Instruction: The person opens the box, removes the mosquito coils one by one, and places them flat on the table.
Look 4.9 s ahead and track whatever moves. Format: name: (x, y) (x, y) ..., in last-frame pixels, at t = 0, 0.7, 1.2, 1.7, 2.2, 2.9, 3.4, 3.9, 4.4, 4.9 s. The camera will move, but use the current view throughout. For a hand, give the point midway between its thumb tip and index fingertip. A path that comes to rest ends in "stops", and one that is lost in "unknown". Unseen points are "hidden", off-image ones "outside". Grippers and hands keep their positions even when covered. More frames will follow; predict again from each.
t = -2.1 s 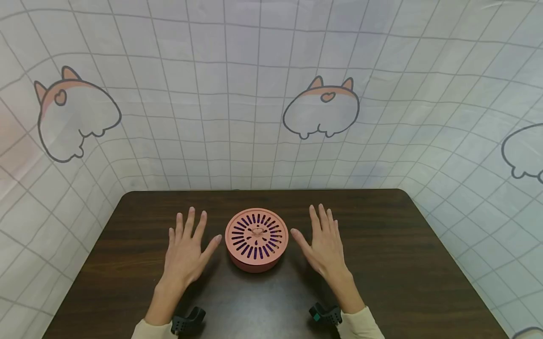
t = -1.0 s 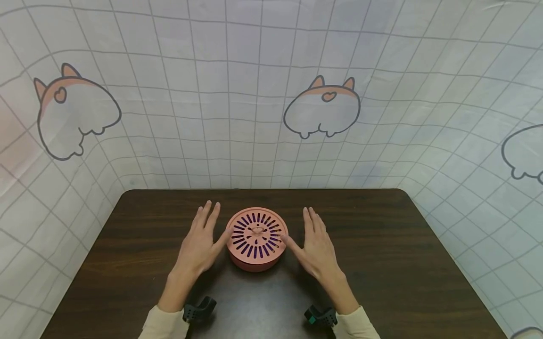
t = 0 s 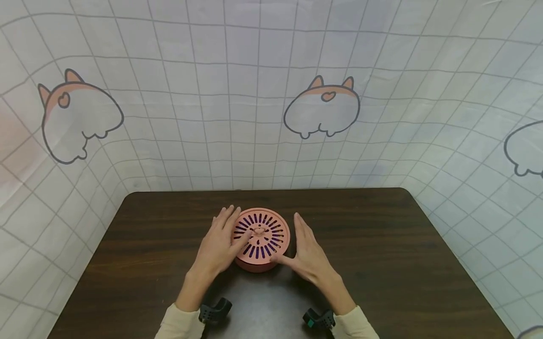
pink slotted round lid: (259, 234) (259, 234) (259, 234) (259, 235) (259, 234) (258, 234) (257, 233) (252, 231) (247, 229) (240, 227)
left hand: (246, 219) (260, 225) (262, 226) (261, 226) (260, 226) (259, 226) (258, 224) (253, 222) (247, 220) (241, 218)
right hand: (283, 231) (280, 239) (277, 241) stops

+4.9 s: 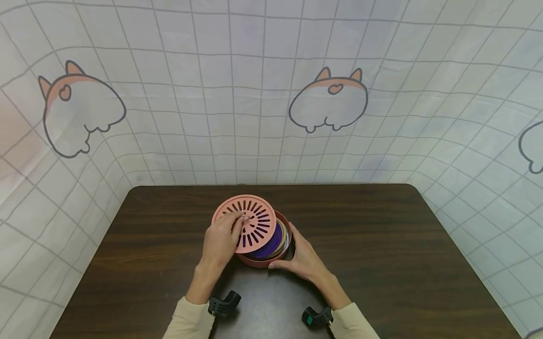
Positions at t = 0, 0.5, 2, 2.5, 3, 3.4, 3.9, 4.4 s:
pink slotted round lid: (243, 223) (233, 219) (196, 218) (189, 222) (187, 224) (185, 225) (181, 227) (181, 229)
left hand: (245, 214) (233, 211) (195, 210) (190, 215) (187, 216) (185, 217) (182, 219) (182, 220)

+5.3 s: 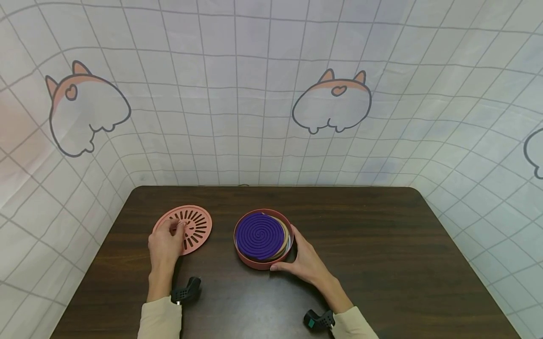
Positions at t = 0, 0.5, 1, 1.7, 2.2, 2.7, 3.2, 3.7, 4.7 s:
left hand: (184, 220) (183, 212) (193, 200) (216, 205) (233, 210) (238, 214) stops

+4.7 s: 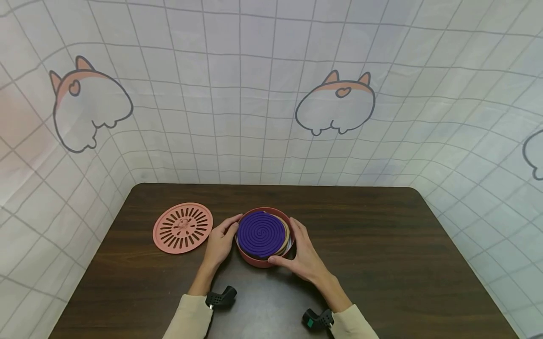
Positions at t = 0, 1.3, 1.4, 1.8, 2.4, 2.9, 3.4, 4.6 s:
right hand: (279, 234) (272, 222) (272, 222) (272, 221) (272, 220) (272, 218) (272, 219) (272, 225)

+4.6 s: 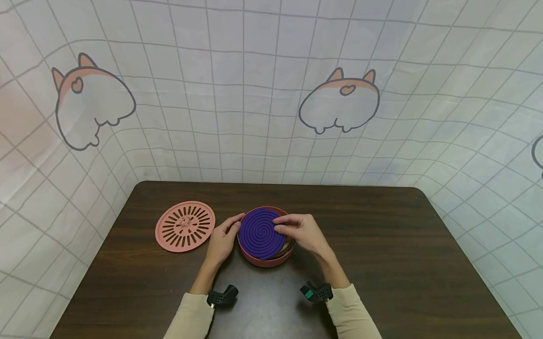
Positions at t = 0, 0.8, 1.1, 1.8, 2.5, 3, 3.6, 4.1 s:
purple mosquito coil: (262, 233) (270, 219) (282, 208) (304, 200) (309, 201) stops
right hand: (275, 224) (284, 212) (295, 205) (314, 200) (316, 199) stops

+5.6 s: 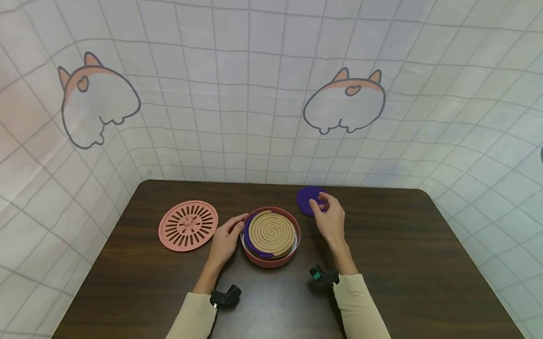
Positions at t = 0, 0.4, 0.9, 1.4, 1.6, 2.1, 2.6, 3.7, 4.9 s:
right hand: (313, 196) (302, 198) (288, 206) (282, 216) (281, 217) (279, 218) (280, 218) (281, 217) (285, 220)

